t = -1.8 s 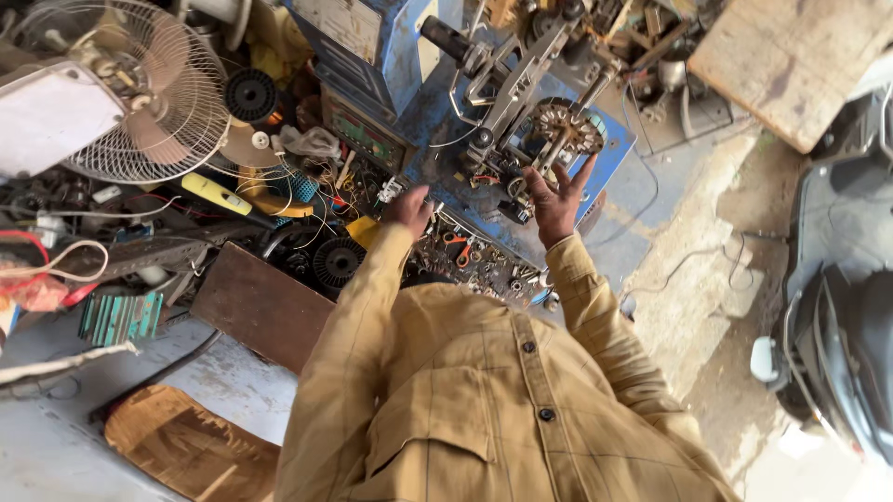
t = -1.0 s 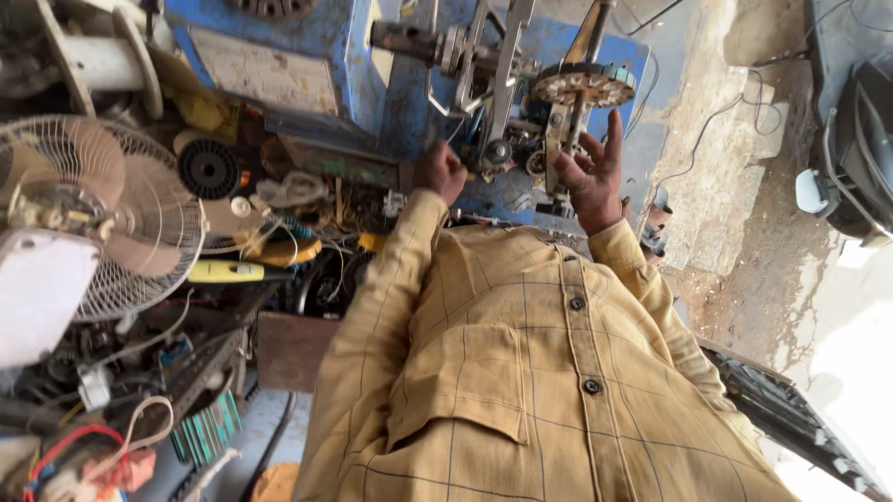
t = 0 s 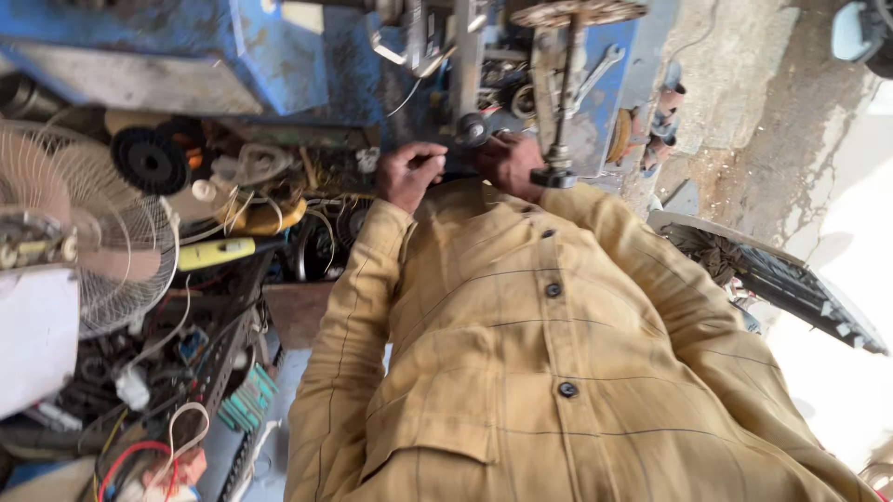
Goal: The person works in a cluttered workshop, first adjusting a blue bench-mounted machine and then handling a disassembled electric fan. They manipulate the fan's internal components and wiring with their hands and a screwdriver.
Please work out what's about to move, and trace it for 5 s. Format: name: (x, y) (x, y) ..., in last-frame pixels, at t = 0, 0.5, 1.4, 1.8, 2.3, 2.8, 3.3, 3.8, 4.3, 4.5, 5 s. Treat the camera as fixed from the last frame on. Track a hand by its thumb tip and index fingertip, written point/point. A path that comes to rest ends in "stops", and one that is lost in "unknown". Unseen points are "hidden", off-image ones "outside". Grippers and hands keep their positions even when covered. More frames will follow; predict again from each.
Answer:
thin winding wire: (405, 125) (394, 112) (371, 99) (391, 116) (492, 157) (489, 141) (476, 94) (478, 155) (500, 151) (498, 150) (492, 145)
left hand: (440, 158)/(442, 151) (406, 142)/(405, 126) (370, 118)/(369, 106) (377, 135)/(378, 122) (487, 175)/(490, 156) (477, 145)/(483, 128) (471, 124)/(478, 93) (475, 165)/(470, 156) (490, 171)/(493, 150) (491, 172)/(493, 149) (481, 155)/(484, 142)
right hand: (476, 166)/(466, 153) (588, 86)/(602, 64) (508, 91)/(527, 75) (562, 94)/(562, 81) (500, 166)/(477, 158) (496, 159)/(497, 144) (490, 194)/(489, 101) (503, 181)/(496, 166) (505, 164)/(507, 153) (502, 162)/(501, 154) (499, 154)/(496, 153)

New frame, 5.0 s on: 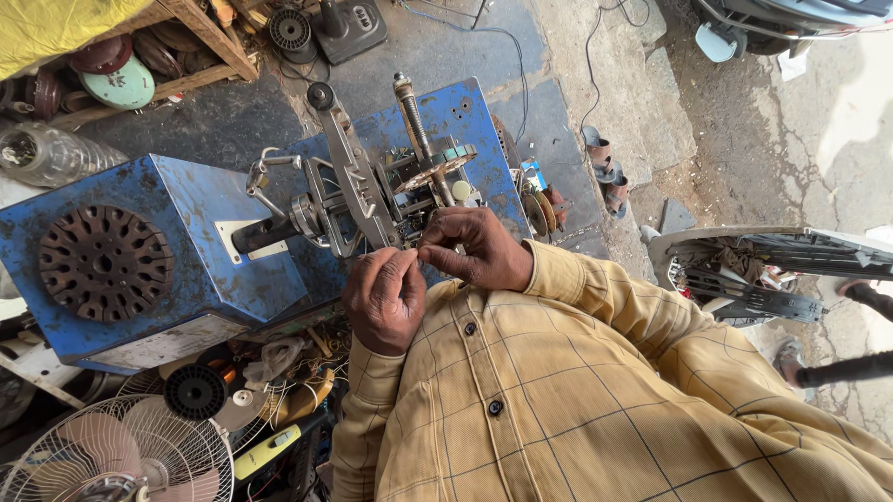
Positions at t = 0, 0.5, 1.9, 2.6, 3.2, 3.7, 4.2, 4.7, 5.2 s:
thin winding wire: (417, 251) (397, 231) (412, 244) (436, 232) (422, 236) stops
left hand: (414, 260)/(408, 251) (393, 233)/(390, 227) (416, 248)/(411, 247) (427, 240)/(430, 232) (431, 242)/(429, 231) stops
right hand: (424, 254)/(425, 254) (417, 254)/(401, 235) (426, 264)/(410, 243) (438, 231)/(452, 229) (427, 241)/(421, 233) (427, 251)/(437, 238) (427, 242)/(439, 232) (428, 251)/(425, 243) (430, 248)/(451, 241)

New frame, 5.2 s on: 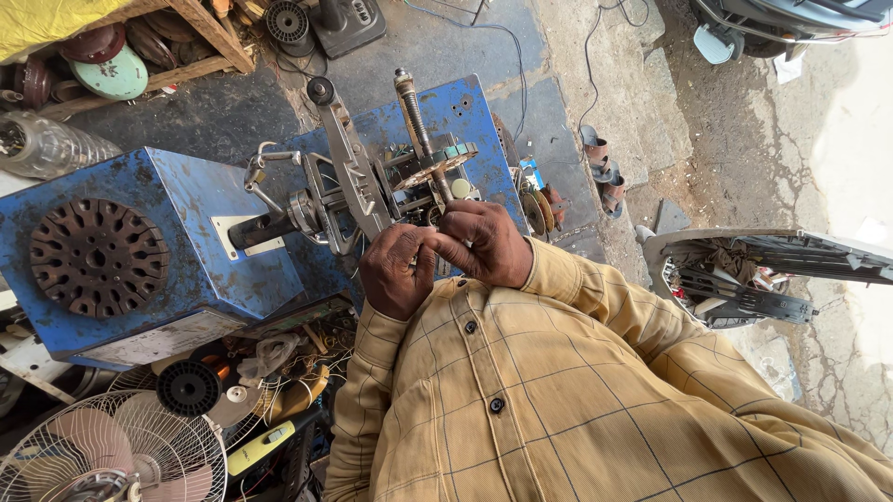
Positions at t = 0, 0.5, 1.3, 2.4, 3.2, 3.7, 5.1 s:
right hand: (429, 248)/(450, 241) (428, 246)/(425, 237) (424, 253)/(441, 244) (423, 256)/(438, 243) (421, 262)/(439, 248) (424, 255)/(434, 240) (425, 245)/(440, 233)

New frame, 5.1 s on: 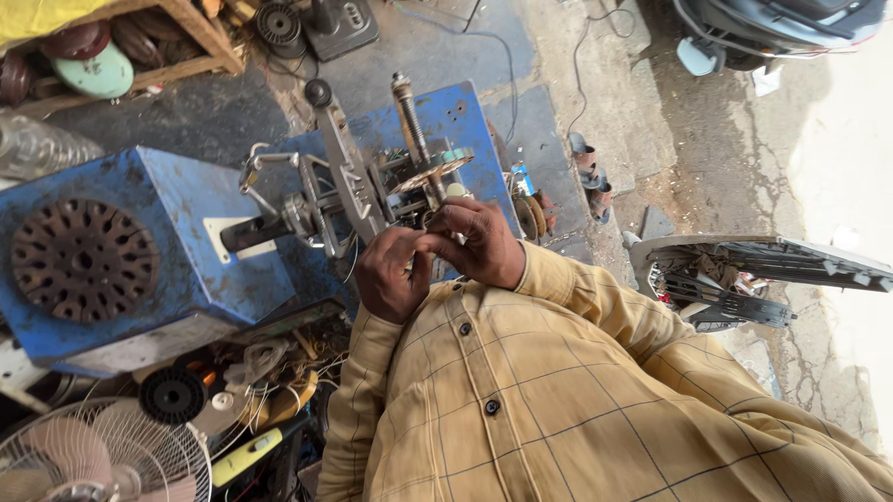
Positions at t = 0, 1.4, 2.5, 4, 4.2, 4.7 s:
thin winding wire: (417, 243) (420, 236) (417, 227) (355, 266) stops
left hand: (427, 242)/(423, 232) (433, 249)/(415, 238) (415, 234)/(424, 227) (376, 236)/(368, 227) (426, 201)/(411, 153) (429, 198)/(416, 170)
right hand: (422, 248)/(437, 236) (424, 234)/(421, 237) (429, 240)/(418, 229) (448, 224)/(439, 165) (448, 223)/(455, 166) (450, 218)/(494, 134)

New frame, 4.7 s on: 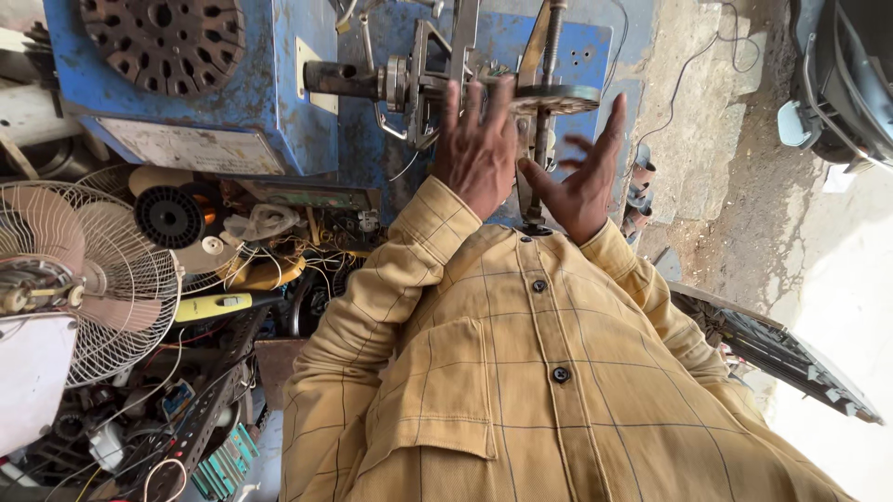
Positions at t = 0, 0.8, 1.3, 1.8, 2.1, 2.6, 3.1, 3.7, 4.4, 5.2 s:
left hand: (513, 135)/(514, 98) (526, 156)/(538, 134) (516, 142)/(528, 117) (521, 155)/(541, 93) (513, 149)/(534, 96) (514, 133)/(533, 82) (514, 135)/(533, 83) (511, 141)/(524, 80) (518, 149)/(519, 77) (514, 144)/(517, 78)
right hand: (523, 166)/(622, 96) (520, 167)/(592, 110) (517, 168)/(605, 101) (515, 169)/(582, 107) (516, 171)/(581, 109) (519, 170)/(576, 109) (517, 170)/(571, 109) (519, 172)/(563, 108) (518, 169)/(580, 114) (532, 154)/(626, 99)

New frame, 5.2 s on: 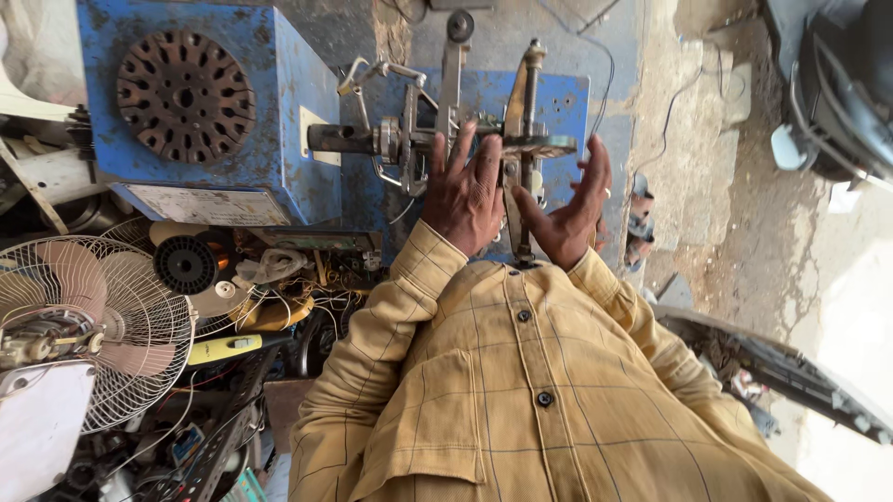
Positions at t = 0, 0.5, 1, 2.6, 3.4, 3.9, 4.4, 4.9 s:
round slotted fan stator with green rim: (530, 146) (544, 140) (552, 125) (537, 108) (540, 120) (541, 130) (532, 113) (540, 105)
left hand: (499, 186)/(495, 127) (518, 176)/(524, 123) (540, 158)/(525, 99) unknown
right hand: (518, 193)/(599, 139) (527, 194)/(599, 135) (528, 177)/(597, 121) (512, 156)/(582, 105) (505, 146)/(570, 94) (492, 158)/(573, 103) (500, 151)/(563, 81) (498, 158)/(577, 85)

